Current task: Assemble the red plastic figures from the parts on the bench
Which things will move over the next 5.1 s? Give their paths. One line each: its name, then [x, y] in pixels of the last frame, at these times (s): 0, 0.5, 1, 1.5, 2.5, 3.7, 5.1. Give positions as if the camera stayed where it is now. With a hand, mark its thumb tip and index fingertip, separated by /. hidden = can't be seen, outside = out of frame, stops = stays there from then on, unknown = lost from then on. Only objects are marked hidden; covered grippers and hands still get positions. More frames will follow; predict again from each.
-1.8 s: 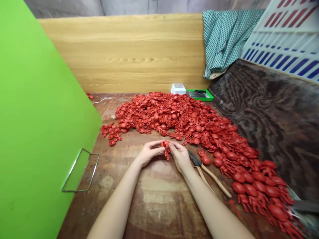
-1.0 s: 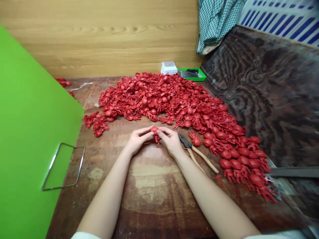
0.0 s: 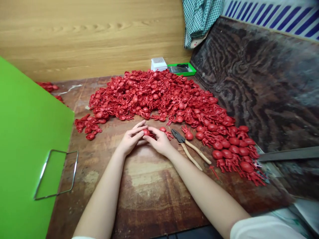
red plastic figure: [148, 133] [149, 132] [149, 133] [148, 132] [146, 134] [133, 127] [142, 129]
pliers with tan handles: [185, 143] [185, 143] [185, 143] [185, 143] [185, 143] [183, 144] [153, 144]
left hand: [145, 133]/[148, 128] [146, 133]/[148, 125] [147, 134]/[149, 127] [145, 132]/[149, 127] [149, 136]/[143, 142] [132, 124]/[137, 128] [139, 129]/[150, 129]
right hand: [142, 136]/[141, 130] [145, 134]/[144, 129] [146, 135]/[146, 130] [146, 134]/[146, 131] [147, 134]/[146, 133] [191, 152]/[189, 148] [155, 152]/[155, 145]

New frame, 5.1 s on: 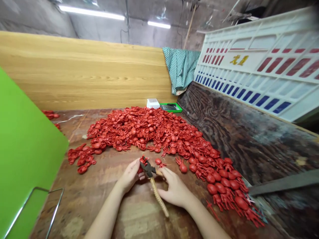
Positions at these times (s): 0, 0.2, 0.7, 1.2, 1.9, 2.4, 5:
red plastic figure: [144, 161] [142, 160] [154, 170] [154, 172] [157, 175] [147, 166] hidden
pliers with tan handles: [153, 178] [152, 175] [163, 184] [162, 187] [164, 192] [159, 188] [146, 222]
left hand: [142, 162]/[150, 161] [140, 160]/[148, 162] [153, 175]/[157, 162] [156, 181]/[160, 173] [159, 183]/[161, 180] [147, 169]/[150, 158] unknown
right hand: [155, 188]/[155, 179] [153, 189]/[153, 169] [163, 199]/[161, 166] [165, 200]/[160, 171] [166, 206]/[164, 189] [156, 193]/[156, 186] [149, 223]/[155, 203]

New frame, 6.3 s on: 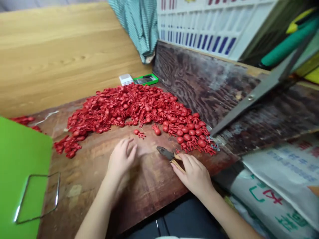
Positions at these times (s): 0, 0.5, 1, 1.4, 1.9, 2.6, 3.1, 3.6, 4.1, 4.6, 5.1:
pliers with tan handles: [173, 159] [159, 148] [156, 145] stops
red plastic figure: [139, 133] [138, 135] [131, 132] [132, 133] [130, 131] [122, 136] [121, 141] stops
left hand: [136, 147]/[135, 140] [137, 136]/[138, 135] [124, 130]/[130, 131] [124, 129]/[131, 134] [129, 132]/[130, 130] [117, 134]/[118, 130] [119, 126]/[123, 128] [119, 127]/[120, 132] [121, 128]/[121, 126] [121, 129]/[122, 128] [126, 130]/[124, 130]
right hand: [173, 164]/[176, 157] [161, 151]/[164, 147] [159, 139]/[163, 134] [158, 130]/[159, 129] [152, 115]/[154, 115] [143, 124]/[141, 124] [128, 131]/[126, 132] [124, 134]/[122, 132] [123, 133]/[124, 132] [121, 132]/[123, 132] [126, 131]/[126, 131]

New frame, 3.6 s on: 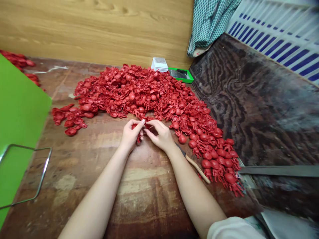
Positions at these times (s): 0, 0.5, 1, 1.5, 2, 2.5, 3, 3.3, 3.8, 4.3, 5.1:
red plastic figure: [139, 135] [139, 133] [139, 133] [140, 134] [142, 131] [142, 126] [146, 126] [150, 130] [144, 121] [138, 130] [143, 127]
small red plastic shell: hidden hidden [144, 122] [146, 123] [197, 129] [286, 138] [284, 182] hidden hidden hidden hidden
left hand: [146, 120]/[141, 125] [148, 122]/[144, 117] [148, 123]/[145, 121] [153, 127]/[147, 123] [151, 121]/[144, 122] [148, 115]/[142, 119] [154, 117]/[147, 120] [157, 119]/[155, 120] [148, 117]/[145, 118] [135, 120]/[138, 111] [145, 122]/[141, 117]
right hand: [146, 130]/[144, 126] [144, 127]/[144, 125] [145, 126]/[145, 126] [148, 126]/[147, 125] [154, 123]/[149, 122] [283, 143]/[274, 138] [289, 181]/[274, 173] [192, 141]/[189, 132] [147, 118]/[142, 119] [148, 125]/[148, 119] [149, 126]/[148, 119]

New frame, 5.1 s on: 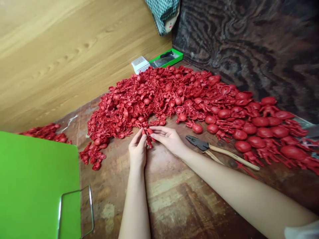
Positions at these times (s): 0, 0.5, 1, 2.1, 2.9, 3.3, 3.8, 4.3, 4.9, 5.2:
red plastic figure: [148, 137] [151, 135] [153, 137] [155, 137] [155, 135] [163, 138] [172, 140] [172, 142] [154, 136] [150, 136]
left hand: [146, 134]/[143, 128] [147, 135]/[146, 127] [151, 136]/[148, 129] [152, 137]/[151, 130] [155, 137]/[153, 128] [167, 143]/[164, 135] [174, 145]/[174, 141] [176, 146]/[175, 144] [155, 135]/[152, 130] [151, 134]/[148, 131]
right hand: [150, 136]/[149, 128] [151, 136]/[151, 128] [153, 138]/[153, 131] [152, 141]/[149, 130] [154, 136]/[152, 129] [166, 129]/[161, 134] [182, 117]/[171, 136] [178, 116]/[174, 136] [158, 135]/[153, 134] [181, 120]/[179, 113]

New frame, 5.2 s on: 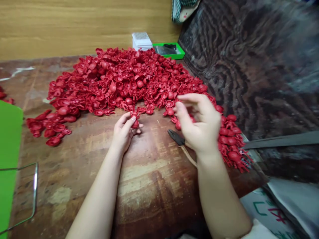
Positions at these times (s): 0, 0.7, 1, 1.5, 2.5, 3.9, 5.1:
pliers with tan handles: [183, 144] [182, 146] [175, 145] [169, 143] [156, 138] [146, 143] [156, 141]
red plastic figure: [135, 121] [128, 125] [129, 127] [130, 128] [141, 130] [130, 131] [126, 129]
left hand: [138, 118]/[134, 115] [129, 118]/[132, 123] [129, 119]/[132, 122] [127, 117]/[135, 125] [140, 119]/[150, 125] [109, 117]/[134, 128] [104, 122]/[128, 127]
right hand: [177, 109]/[176, 102] [184, 147]/[185, 147] [176, 145]/[178, 142] unknown

